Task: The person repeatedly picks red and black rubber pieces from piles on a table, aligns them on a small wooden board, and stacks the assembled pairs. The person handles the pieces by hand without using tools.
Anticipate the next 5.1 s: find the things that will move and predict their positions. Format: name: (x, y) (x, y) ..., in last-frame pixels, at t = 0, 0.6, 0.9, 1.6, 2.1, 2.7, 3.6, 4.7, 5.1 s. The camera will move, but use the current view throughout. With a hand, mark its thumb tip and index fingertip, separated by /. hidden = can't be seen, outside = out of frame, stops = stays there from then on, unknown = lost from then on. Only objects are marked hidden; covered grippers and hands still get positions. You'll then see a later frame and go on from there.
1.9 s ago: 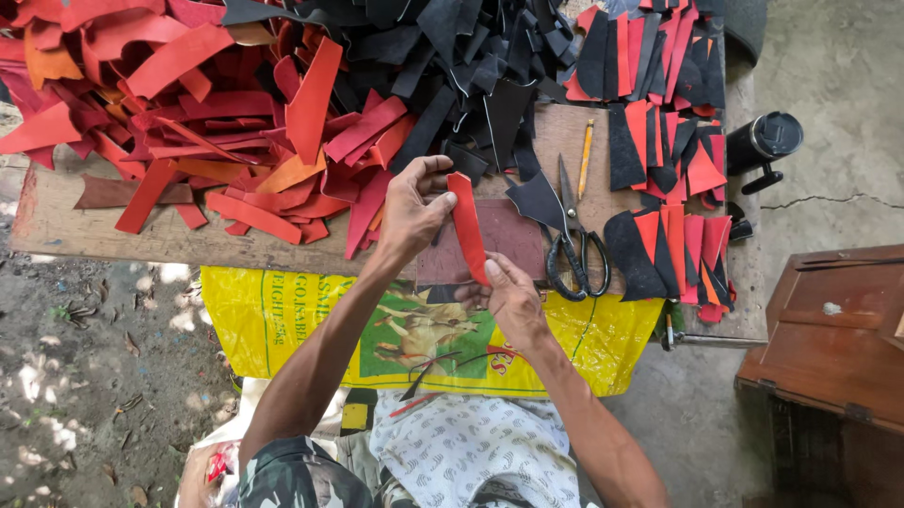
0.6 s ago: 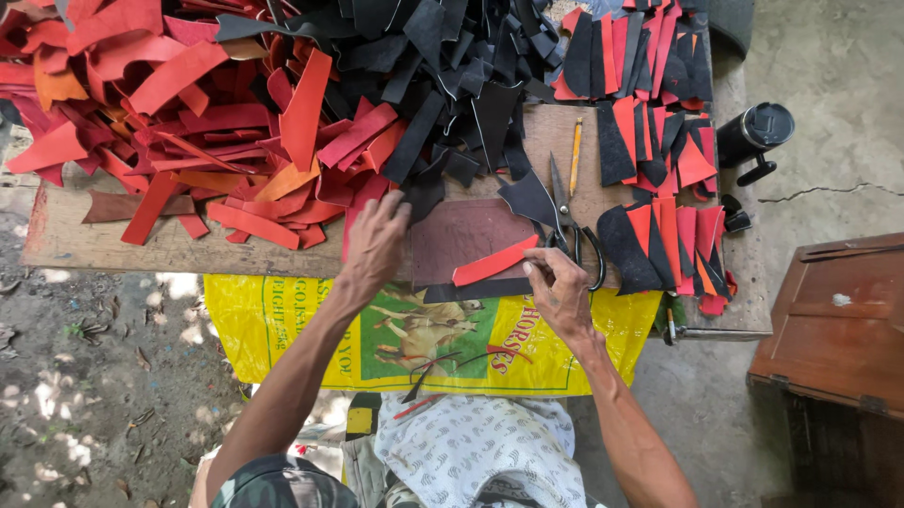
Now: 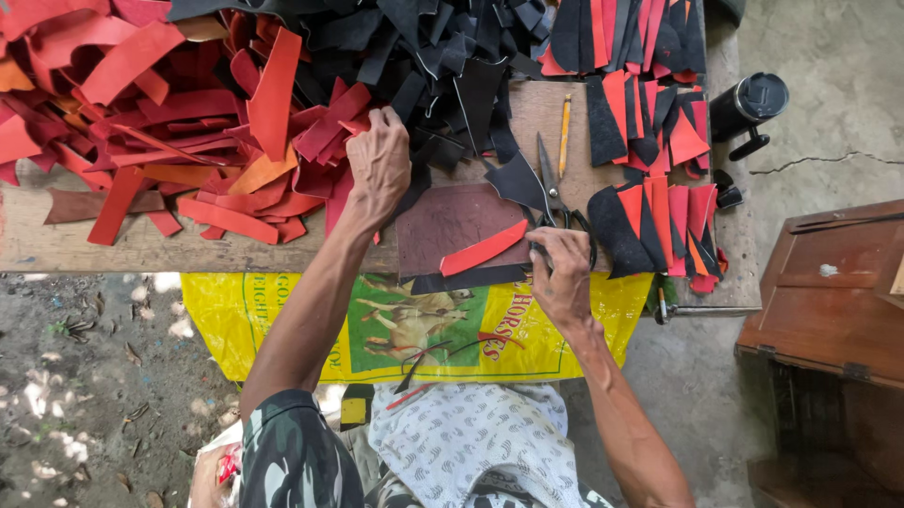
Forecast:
curved red rubber strip: (484, 248) (461, 257) (457, 258) (460, 263) (467, 257) (464, 262) (341, 201) stops
straight red rubber strip: hidden hidden hidden (353, 157) (459, 233) (451, 225) (466, 246) stops
straight black rubber strip: (405, 102) (304, 70) (279, 106) (220, 135) (279, 156) (346, 181) stops
left hand: (389, 142)/(386, 121) (322, 118)/(308, 118) (291, 139)/(291, 129) (284, 170)/(270, 157) (405, 225)/(403, 215) (451, 272)/(450, 258) (342, 219)/(335, 217) stops
right hand: (536, 251)/(530, 235) (486, 264)/(472, 245) (479, 265)/(468, 245) (486, 271)/(479, 257) (529, 270)/(523, 263) (486, 235)/(483, 223) (478, 303)/(478, 270) (480, 301)/(478, 284) (479, 301)/(477, 285)

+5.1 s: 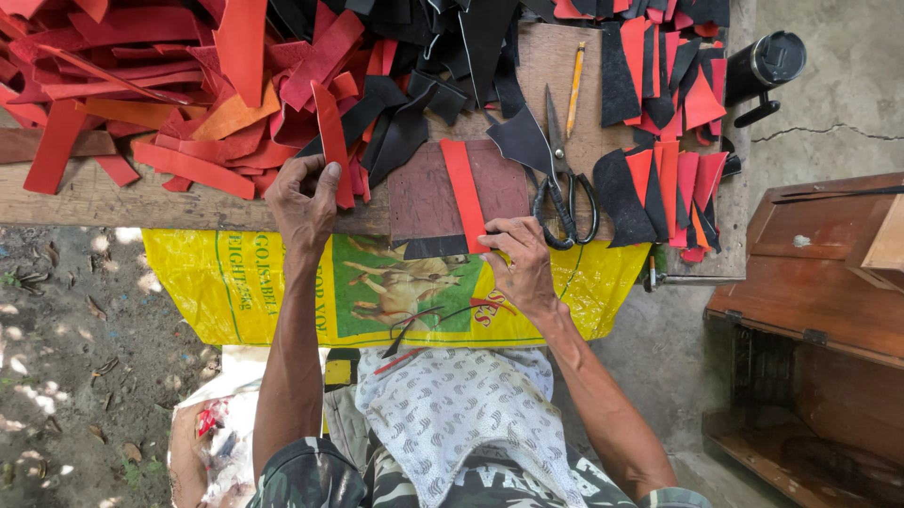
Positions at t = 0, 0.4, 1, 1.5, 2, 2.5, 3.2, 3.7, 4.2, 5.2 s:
curved red rubber strip: (332, 143) (333, 143) (333, 143) (331, 143) (417, 228) (410, 212) (365, 199) (324, 188) stops
straight red rubber strip: (465, 196) (465, 197) (463, 196) (462, 195) (465, 215) (462, 209) (464, 211) (465, 217) (462, 209) (462, 209)
straight black rubber strip: (359, 116) (359, 116) (359, 116) (359, 116) (359, 116) (359, 116) (349, 119) (412, 182) (442, 205) (444, 208)
left hand: (335, 163)/(328, 160) (335, 164)/(328, 162) (334, 164)/(327, 162) (334, 166)/(326, 163) (405, 245)/(404, 229) (389, 226)/(393, 209) (333, 171)/(324, 160) (404, 220)/(404, 197) (439, 228)/(437, 204) (423, 224)/(421, 186)
right hand: (484, 257)/(483, 240) (484, 258)/(482, 240) (480, 257)/(484, 243) (482, 243)/(470, 209) (477, 255)/(456, 191) stops

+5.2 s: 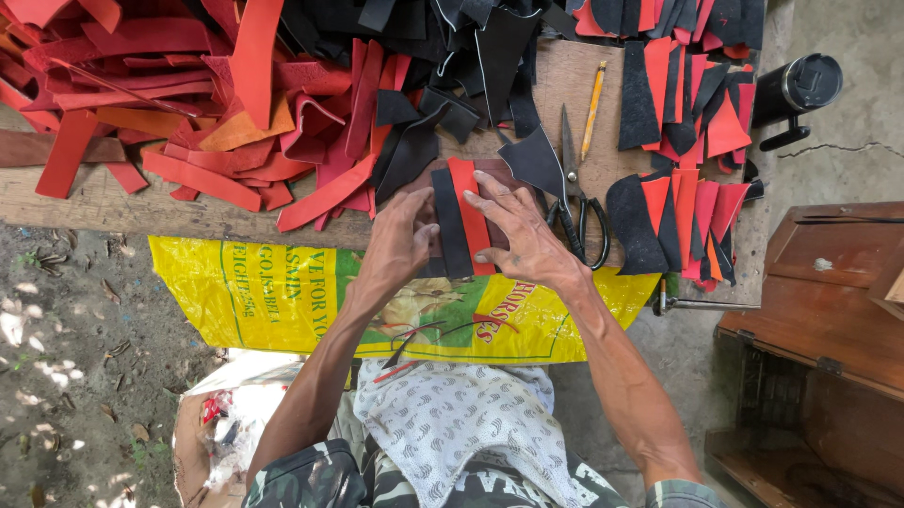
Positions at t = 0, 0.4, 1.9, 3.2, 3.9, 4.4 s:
straight red rubber strip: (472, 216) (473, 216) (473, 216) (482, 219) (493, 222) (493, 222)
straight black rubber strip: (452, 223) (452, 224) (453, 223) (460, 224) (470, 228) (470, 228)
wide angular black rubber piece: (534, 162) (534, 162) (534, 162) (534, 162) (553, 148) (556, 144)
left hand: (432, 229)/(431, 190) (431, 228)/(434, 197) (438, 224)/(436, 196) (454, 231)/(447, 207) (455, 179)/(446, 158) outside
right hand: (480, 264)/(464, 195) (480, 265)/(466, 195) (479, 261)/(469, 197) (488, 251)/(481, 218) (557, 174)/(569, 135) (559, 170)/(578, 123)

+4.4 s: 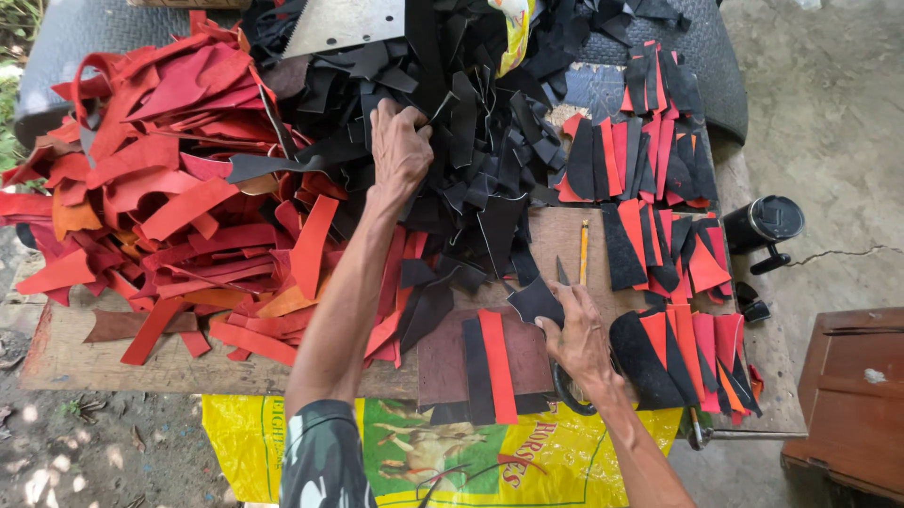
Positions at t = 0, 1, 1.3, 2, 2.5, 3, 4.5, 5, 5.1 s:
straight red rubber strip: (499, 365) (499, 365) (499, 365) (478, 349) stops
straight black rubber strip: (477, 371) (477, 371) (477, 371) (460, 366) (461, 361) (462, 357) (465, 368) stops
white-edged black rubber strip: (427, 164) (457, 256) (450, 287) (427, 368) (432, 371) (434, 372) (433, 350) hidden hidden
wide angular black rubber piece: (537, 302) (518, 294) stops
left hand: (428, 125)/(420, 114) (454, 249)/(440, 235) (447, 295)/(442, 281) (424, 388)/(425, 340) (428, 395)/(431, 346) (429, 397)/(431, 334) (422, 366)/(415, 358) unknown
right hand: (544, 321)/(552, 283) (471, 304)/(466, 301) (468, 338)/(468, 348) (463, 399)/(453, 372) (452, 409)/(444, 380) (449, 420)/(442, 379) (462, 395)/(459, 359) stops

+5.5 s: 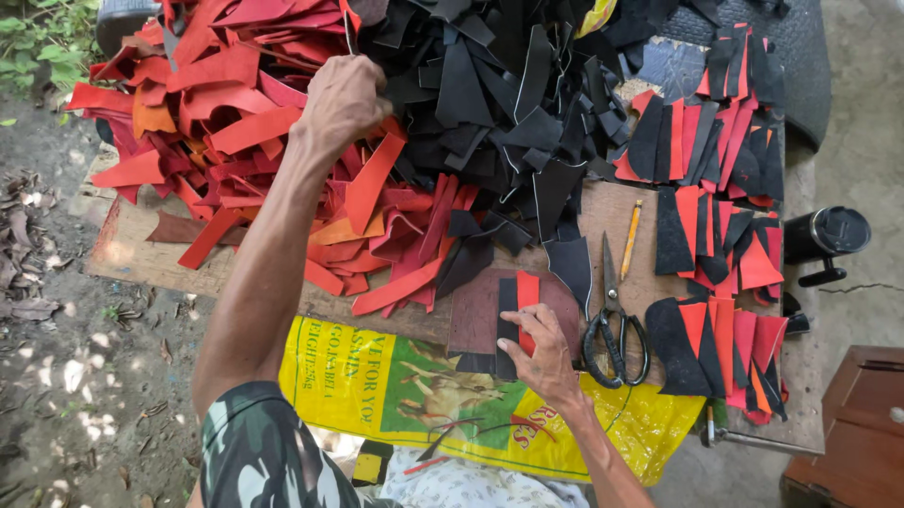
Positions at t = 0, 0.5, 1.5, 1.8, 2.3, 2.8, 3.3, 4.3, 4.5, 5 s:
wavy black rubber strip: (388, 96) (403, 124) (479, 320) stops
left hand: (372, 101)/(367, 92) (408, 95)/(382, 99) (479, 308)/(475, 290) (479, 310)/(473, 293) (478, 298)/(478, 279) (473, 284)/(469, 258) (455, 261)/(468, 244) (470, 318)/(478, 276) (470, 320)/(481, 279) (474, 309)/(483, 276)
right hand: (503, 341)/(506, 312) (507, 339)/(510, 311) (502, 362)/(500, 350) (505, 381)/(500, 347) (485, 371)/(484, 360) (487, 376)/(484, 348) (506, 359)/(492, 335) (494, 367)/(485, 343) stops

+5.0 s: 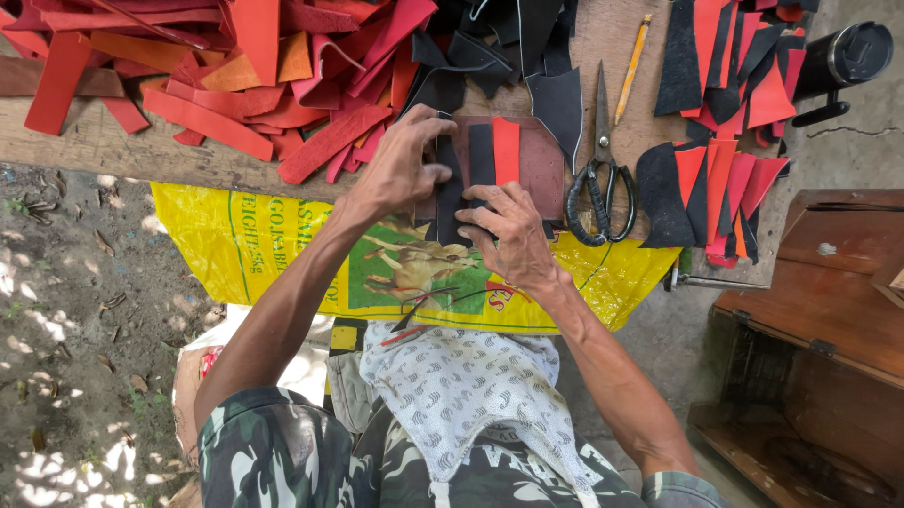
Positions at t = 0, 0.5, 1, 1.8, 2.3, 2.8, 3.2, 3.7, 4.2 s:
straight black rubber strip: (482, 169) (484, 169) (482, 161) (481, 185) (484, 167) (487, 156) (487, 156) (488, 159) (484, 151)
left hand: (443, 172)/(451, 129) (440, 121)/(441, 105) (408, 94)/(414, 66) (447, 224)/(453, 177) (444, 225)/(454, 175) (445, 214)/(457, 161) (446, 216)/(456, 158) (443, 202)/(454, 146) (421, 114)/(442, 87)
right hand: (466, 235)/(461, 216) (467, 240)/(453, 190) (467, 244)/(446, 163) (480, 240)/(465, 182) (503, 243)/(502, 193) (480, 238)/(480, 209) (476, 240)/(469, 209) (467, 233)/(463, 218) (463, 225)/(454, 179)

